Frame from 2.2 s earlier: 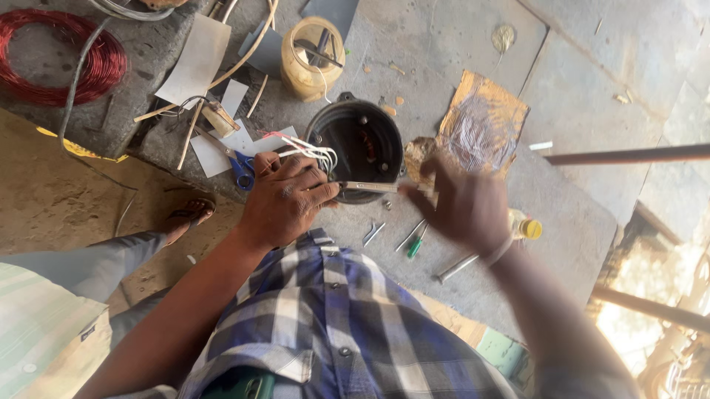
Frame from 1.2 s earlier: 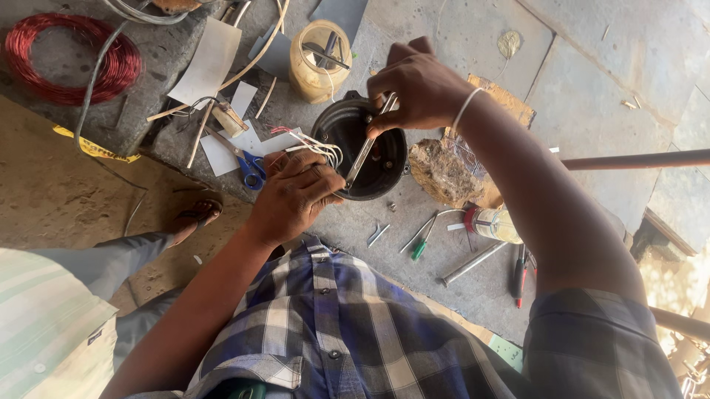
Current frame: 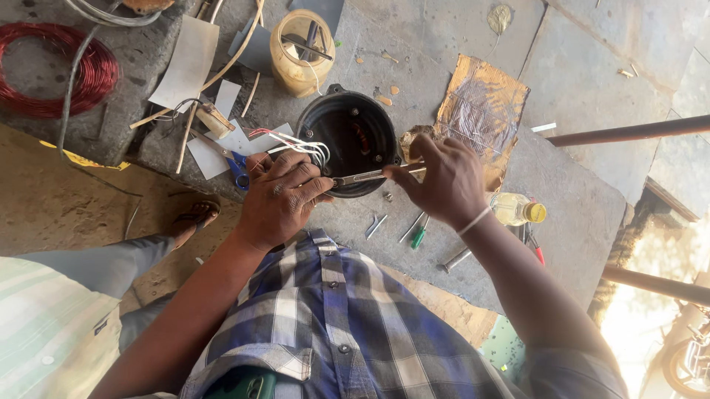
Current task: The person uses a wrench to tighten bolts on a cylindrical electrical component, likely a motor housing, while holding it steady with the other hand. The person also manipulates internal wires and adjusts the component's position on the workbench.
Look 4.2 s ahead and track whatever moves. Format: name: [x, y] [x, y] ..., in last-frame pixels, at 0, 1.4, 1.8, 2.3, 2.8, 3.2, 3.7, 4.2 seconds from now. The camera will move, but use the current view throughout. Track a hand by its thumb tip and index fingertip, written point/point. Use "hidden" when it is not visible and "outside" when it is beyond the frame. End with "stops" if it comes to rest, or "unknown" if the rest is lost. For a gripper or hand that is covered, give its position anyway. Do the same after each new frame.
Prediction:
silver ring wrench: [390, 172] [395, 168] [386, 150] [401, 141] [348, 116] [344, 122] [363, 129] [382, 136]
right hand: [384, 176]/[416, 164] [415, 133]/[426, 165] [390, 109]/[412, 129] [417, 91]/[433, 110] [326, 72]/[345, 83] [327, 127]/[342, 88] [356, 144]/[360, 88] [376, 148]/[393, 103]

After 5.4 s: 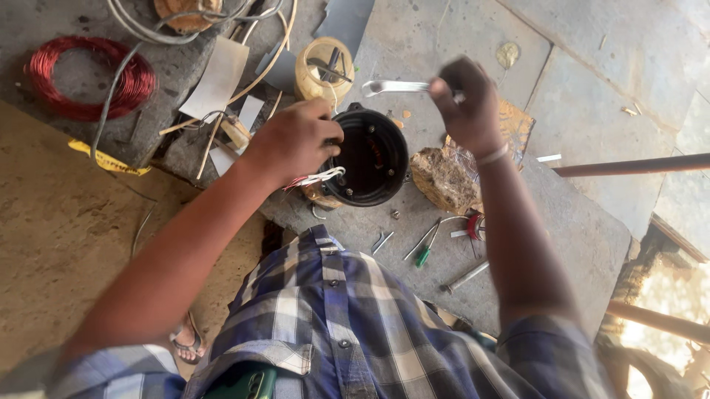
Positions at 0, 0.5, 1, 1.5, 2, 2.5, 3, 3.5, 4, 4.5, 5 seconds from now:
silver ring wrench: [424, 86] [429, 244] [408, 247] [437, 215] [413, 255] [413, 262] [408, 138] [373, 120] [365, 115] [382, 195] [400, 200]
black cylindrical motor housing with wires: [362, 157] [345, 158] [325, 153] [341, 152] [382, 149] [327, 155] [330, 159] [364, 165] stops
left hand: [333, 149]/[331, 139] [309, 144]/[308, 143] [306, 165]/[306, 162] [340, 180]/[338, 175] [410, 268]/[403, 254] [298, 154]/[323, 94] [297, 156]/[297, 144] [340, 166]/[329, 128] [333, 163]/[333, 134] [337, 173]/[330, 129] [330, 167]/[333, 131]
right hand: [427, 87]/[438, 91] [436, 241]/[432, 241] [418, 254]/[412, 256] [444, 225]/[433, 228] [414, 263]/[403, 264] [415, 270]/[404, 270] [418, 146]/[429, 144] [375, 118]/[387, 104] [363, 114]/[374, 97] [391, 214]/[402, 188] [415, 202]/[411, 196]

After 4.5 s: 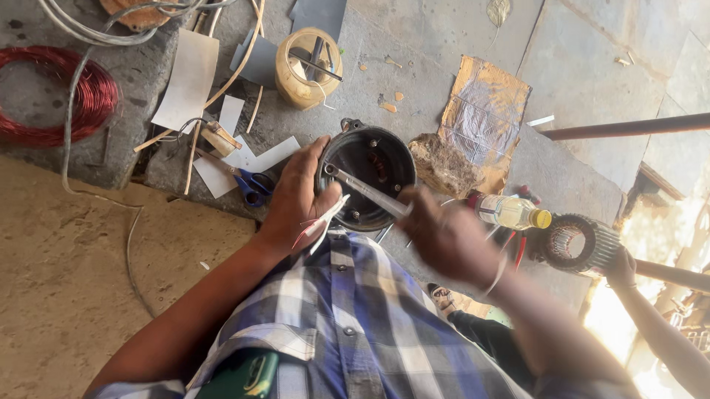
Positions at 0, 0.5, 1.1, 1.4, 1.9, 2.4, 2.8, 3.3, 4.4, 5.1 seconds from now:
silver ring wrench: [384, 199] [402, 201] [365, 123] [358, 120] [361, 199] [338, 207] [342, 150] [297, 103] [383, 154] [375, 164]
black cylindrical motor housing with wires: [366, 177] [365, 177] [367, 175] [367, 175] [340, 172] [330, 166] [322, 159] [311, 162] [362, 178] [360, 177]
left hand: [335, 183]/[323, 136] [328, 177]/[326, 137] [332, 168]/[333, 136] [327, 168]/[330, 137] [295, 165]/[300, 133] [287, 164]/[286, 126] [280, 154]/[276, 123] [271, 157]/[267, 128] [317, 169]/[323, 143] [320, 167]/[320, 139]
right hand: [396, 219]/[404, 191] [418, 203]/[413, 195] [371, 103]/[384, 112] [354, 113]/[368, 104] [367, 214]/[374, 195] [336, 219]/[344, 210] [336, 162]/[364, 153] [291, 111]/[297, 68] [388, 149]/[406, 162] [381, 163]/[400, 142]

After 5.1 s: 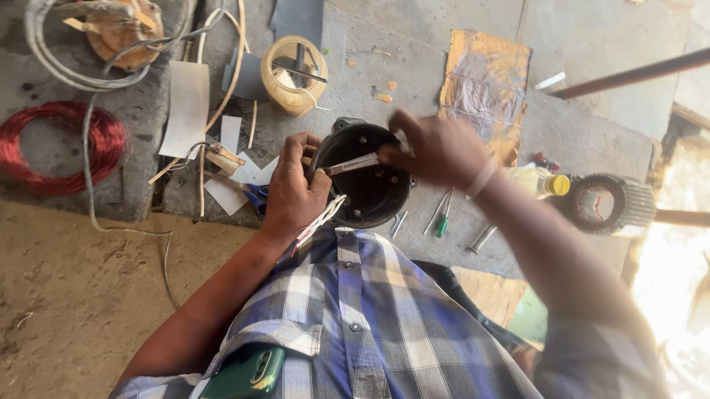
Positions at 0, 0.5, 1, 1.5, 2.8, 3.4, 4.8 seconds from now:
silver ring wrench: [375, 158] [380, 206] [348, 128] [382, 168] [357, 125] [368, 205] [360, 133]
left hand: [322, 171]/[316, 143] [321, 182]/[316, 150] [318, 180]/[315, 150] [325, 174]/[320, 147] [317, 170]/[314, 139] [326, 186]/[314, 140] [316, 171]/[309, 137]
right hand: [381, 156]/[397, 132] [386, 216]/[395, 209] [348, 127]/[363, 112] [388, 172]/[404, 150] [362, 119]/[375, 104] [385, 219]/[383, 208] [365, 113]/[384, 114]

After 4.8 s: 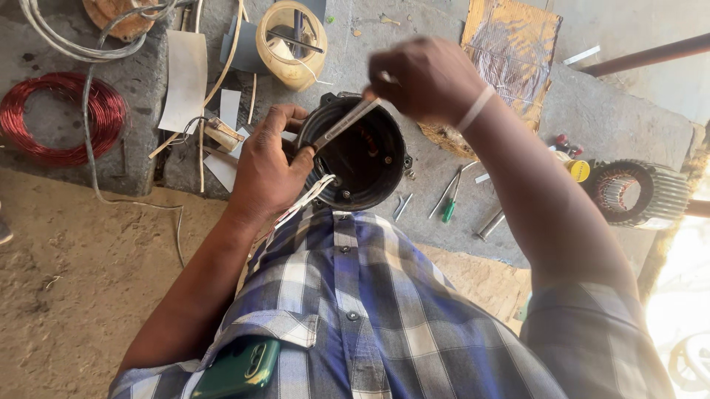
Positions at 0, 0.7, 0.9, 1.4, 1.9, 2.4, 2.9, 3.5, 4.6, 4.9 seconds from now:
silver ring wrench: [361, 110] [367, 189] [410, 174] [399, 120] [404, 138] [396, 134] [376, 208] [393, 151] [395, 183] [396, 159]
left hand: [311, 149]/[303, 113] [319, 146]/[311, 114] [302, 139]/[309, 120] [304, 109]/[312, 102] [262, 88]/[268, 85] [258, 131]/[264, 124] [385, 95]/[404, 106] [382, 97]/[402, 117] [379, 101]/[396, 119] [378, 98]/[396, 117]
right hand: [365, 88]/[386, 89] [364, 198]/[369, 180] [407, 176]/[402, 168] [362, 140]/[384, 122] [362, 155]/[394, 145] [346, 146]/[357, 141] [339, 175]/[351, 179] [329, 169]/[342, 169] [334, 180]/[344, 179] [328, 176]/[335, 163]

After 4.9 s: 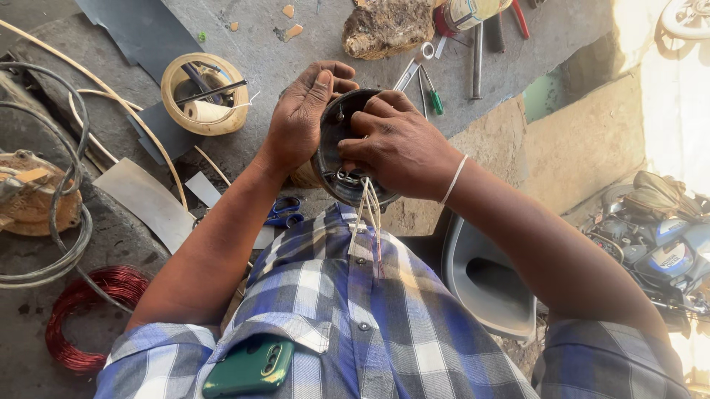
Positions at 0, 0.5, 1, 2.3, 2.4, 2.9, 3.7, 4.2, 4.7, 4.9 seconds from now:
silver ring wrench: [384, 111] [395, 144] [379, 102] [398, 183] [398, 173] [364, 104] [373, 110] [399, 162] [368, 104] [387, 134]
right hand: [345, 174]/[339, 159] [336, 171]/[341, 162] [339, 167]/[338, 156] [342, 177]/[350, 174] [346, 176]/[354, 175] [336, 173]/[333, 168] [330, 171]/[331, 166] [343, 172]/[350, 169] [334, 169]/[332, 167] [339, 172]/[341, 167]

